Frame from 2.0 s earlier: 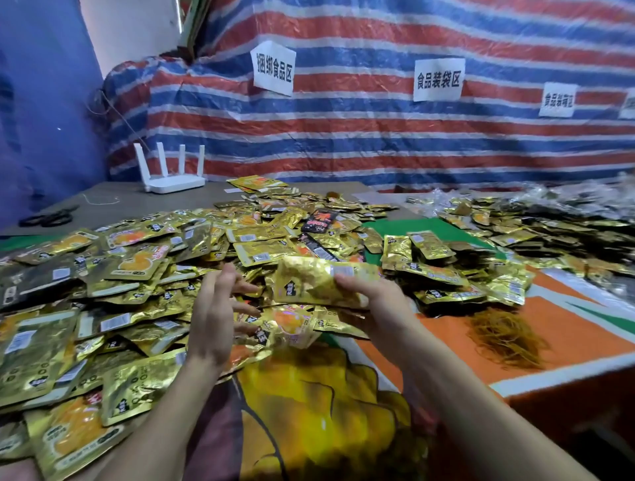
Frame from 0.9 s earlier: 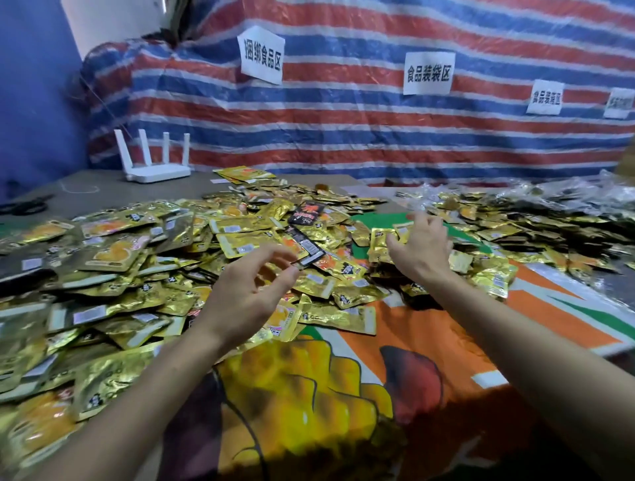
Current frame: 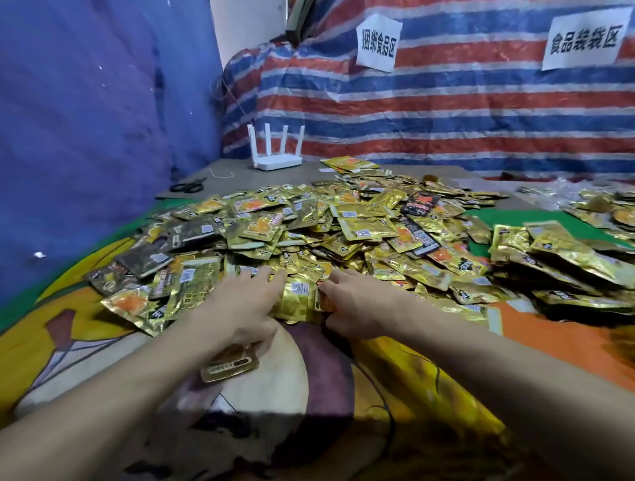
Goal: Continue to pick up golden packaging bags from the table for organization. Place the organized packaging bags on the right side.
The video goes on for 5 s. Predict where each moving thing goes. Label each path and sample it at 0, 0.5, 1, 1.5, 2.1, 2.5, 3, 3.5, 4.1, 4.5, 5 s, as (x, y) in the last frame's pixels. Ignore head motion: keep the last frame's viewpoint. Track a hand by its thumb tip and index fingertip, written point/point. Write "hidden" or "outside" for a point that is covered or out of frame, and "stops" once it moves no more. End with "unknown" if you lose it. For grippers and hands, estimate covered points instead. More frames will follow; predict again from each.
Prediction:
stack of golden packets with orange print: hidden (299, 281) (270, 241) (269, 233) (294, 250) (327, 250) (349, 262) (350, 269) (357, 271) (351, 281) (370, 279)
left hand: (272, 320)/(282, 274) (283, 291)/(295, 272) (271, 237)/(273, 241) (248, 210)/(244, 202) (290, 229)/(280, 221) (301, 215)/(300, 219) (352, 272)/(342, 250) (361, 287)/(346, 254) (383, 291)/(375, 255) (359, 280)/(369, 269) (394, 293)/(388, 274)
right hand: (328, 318)/(325, 291) (356, 298)/(359, 282) (363, 273)/(361, 264) (330, 261)/(313, 245) (302, 265)/(307, 247) (328, 277)/(337, 261) (365, 273)/(356, 264) (367, 222)/(345, 239) (350, 225)/(349, 242) (379, 239)/(379, 245) (587, 328)/(587, 329)

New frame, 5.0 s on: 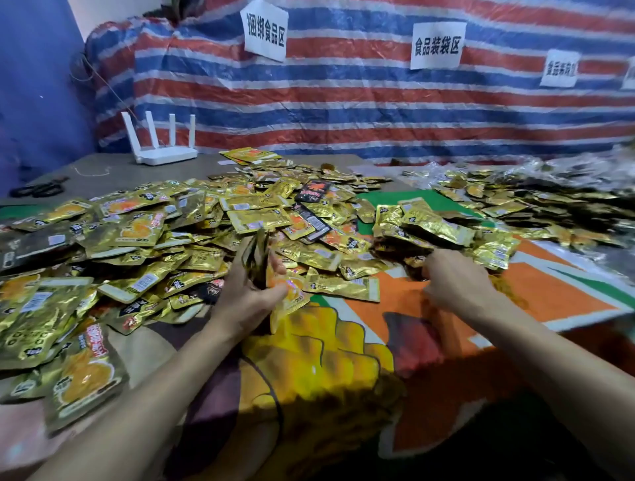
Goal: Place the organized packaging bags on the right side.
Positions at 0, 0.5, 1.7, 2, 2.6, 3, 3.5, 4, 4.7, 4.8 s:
stack of golden packets with orange print: (257, 270) (258, 271) (221, 291) (226, 297) (225, 304) (215, 294) (222, 296) (216, 279) (216, 267) (224, 267)
thin yellow rubber band: hidden (453, 279) (262, 266) (252, 271) (261, 272) (255, 269) (262, 268) (241, 267) hidden hidden
left hand: (282, 280)/(275, 261) (282, 290)/(285, 264) (233, 293)/(243, 275) (236, 299)/(258, 280) (241, 308)/(268, 285) (228, 291)/(245, 269) (235, 292)/(259, 265) (229, 276)/(239, 258) (240, 258)/(258, 245) (239, 253)/(252, 244)
right hand: (437, 283)/(436, 283) (466, 276)/(460, 280) (271, 260)/(270, 269) (254, 270)/(256, 273) (265, 270)/(266, 275) (294, 249)/(294, 256) (286, 265)/(275, 234) (250, 279)/(258, 253) (213, 290)/(217, 266) (225, 289)/(223, 274)

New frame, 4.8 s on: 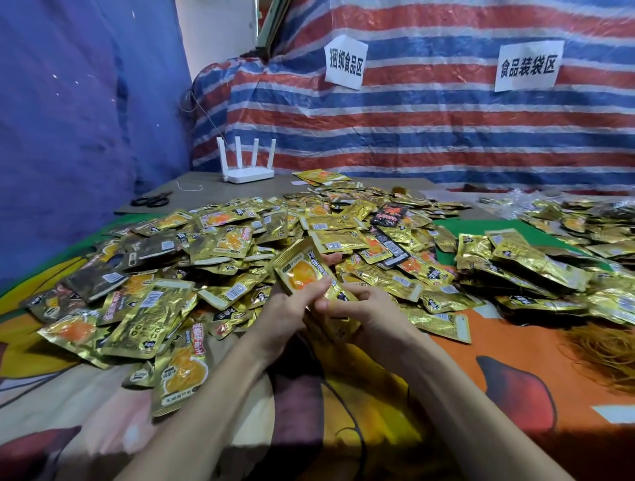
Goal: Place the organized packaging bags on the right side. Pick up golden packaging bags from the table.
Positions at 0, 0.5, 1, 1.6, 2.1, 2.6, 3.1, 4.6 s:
stack of golden packets with orange print: (314, 287) (348, 270) (352, 280) (326, 299) (309, 301) (328, 292) (491, 232) hidden
left hand: (330, 275)/(340, 266) (358, 314)/(338, 312) (319, 287)/(316, 291) (335, 264)/(334, 268) (279, 242)/(299, 237) (314, 249)/(328, 260) (416, 301)/(424, 292) (306, 292)/(302, 262)
right hand: (315, 310)/(310, 293) (336, 278)/(368, 267) (353, 292)/(352, 290) (320, 326)/(323, 298) (312, 296)/(297, 293) (341, 311)/(342, 307) (504, 247)/(502, 246) (348, 297)/(361, 259)

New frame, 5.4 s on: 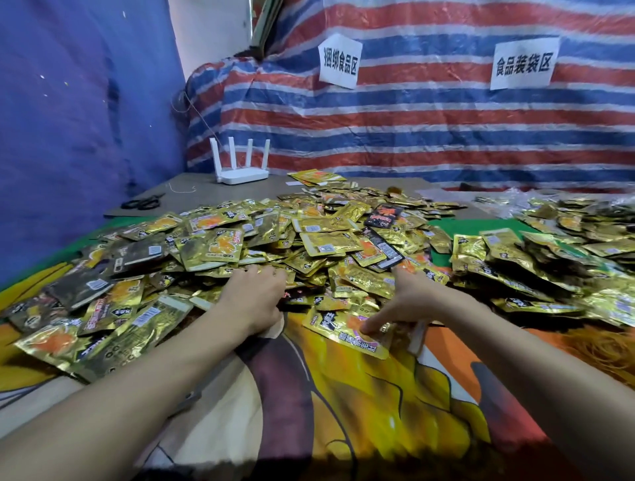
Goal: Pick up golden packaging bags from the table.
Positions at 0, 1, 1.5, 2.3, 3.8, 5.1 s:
stack of golden and black packets: (283, 294) (265, 221) (281, 253) (330, 263) (303, 301) (294, 290)
left hand: (273, 301)/(277, 279) (261, 212)/(266, 210) (274, 251)/(284, 245) (324, 285)/(313, 259) (323, 298)/(323, 248) (311, 283)/(318, 278)
right hand: (357, 333)/(391, 282) (356, 254)/(348, 266) (348, 279)/(349, 249) (328, 241)/(324, 248) (501, 311)/(499, 309) (369, 322)/(372, 324)

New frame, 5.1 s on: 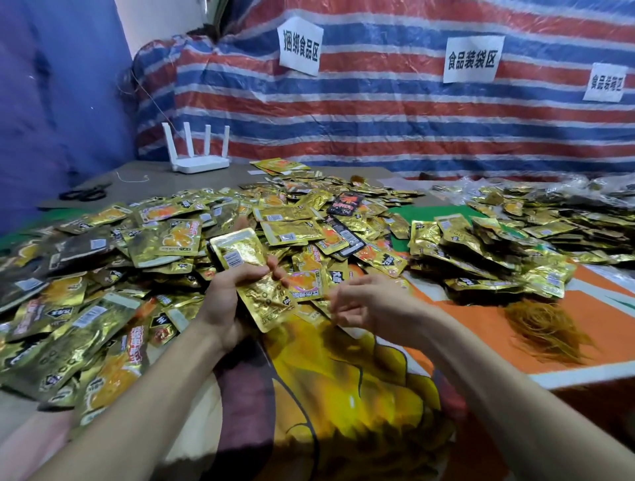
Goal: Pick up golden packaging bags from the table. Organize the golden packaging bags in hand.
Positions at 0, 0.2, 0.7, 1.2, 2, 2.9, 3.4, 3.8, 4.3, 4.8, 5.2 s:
stack of golden and black packets: (252, 278) (246, 275) (253, 280) (256, 292) (247, 282) (241, 265) (243, 264) (277, 278) (401, 243) (460, 208) (448, 224)
thin yellow rubber band: (325, 300) (294, 294) (286, 264) (287, 282) (283, 269) hidden hidden hidden hidden hidden hidden
left hand: (269, 270)/(277, 265) (267, 266)/(274, 262) (276, 276)/(288, 258) (277, 287)/(292, 239) (271, 274)/(286, 261) (257, 248)/(271, 244) (255, 241)/(243, 216) (256, 244)/(257, 244) (300, 277)/(311, 274) (390, 257)/(393, 248) (360, 278)/(370, 276)
right hand: (329, 306)/(331, 307) (295, 298)/(298, 295) (295, 261)/(284, 264) (288, 278)/(282, 260) (309, 268)/(311, 250) (242, 279)/(255, 246) (253, 278)/(254, 279) (284, 290)/(281, 278) (400, 252)/(406, 252) (459, 207)/(478, 196) (442, 213)/(464, 217)

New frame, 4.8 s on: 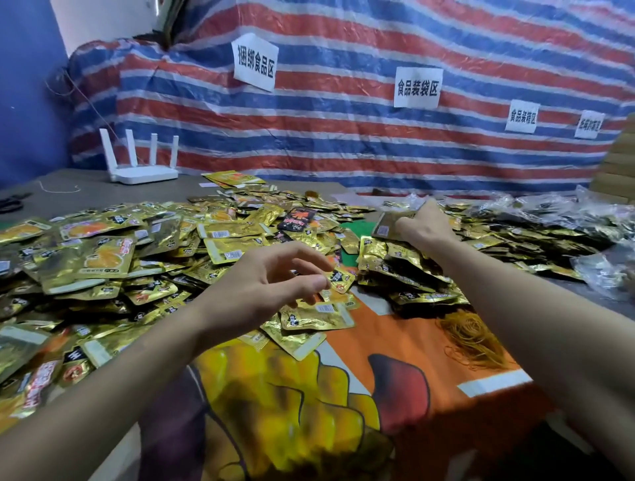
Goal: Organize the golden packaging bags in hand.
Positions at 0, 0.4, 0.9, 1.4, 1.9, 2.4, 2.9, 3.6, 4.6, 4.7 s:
stack of golden and black packets: (402, 226) (393, 241) (389, 249) (358, 254) stops
handful of golden snack packets: hidden hidden hidden hidden hidden (72, 349) (37, 337) (47, 287) (166, 289) (175, 290)
left hand: (328, 279)/(333, 269) (299, 300)/(310, 297) (308, 306)/(317, 307) (263, 308)/(269, 285) (80, 402)/(16, 303) (57, 394)/outside (11, 379)/outside outside (175, 304)/(170, 299) (186, 290)/(186, 290)
right hand: (402, 225)/(418, 214) (388, 230)/(408, 234) (372, 239)/(395, 238) (314, 233)/(335, 211) (83, 383)/(99, 283) (60, 381)/(134, 301) (39, 369)/(112, 329) (139, 317)/(141, 316) (194, 291)/(195, 291) (191, 286)/(193, 294)

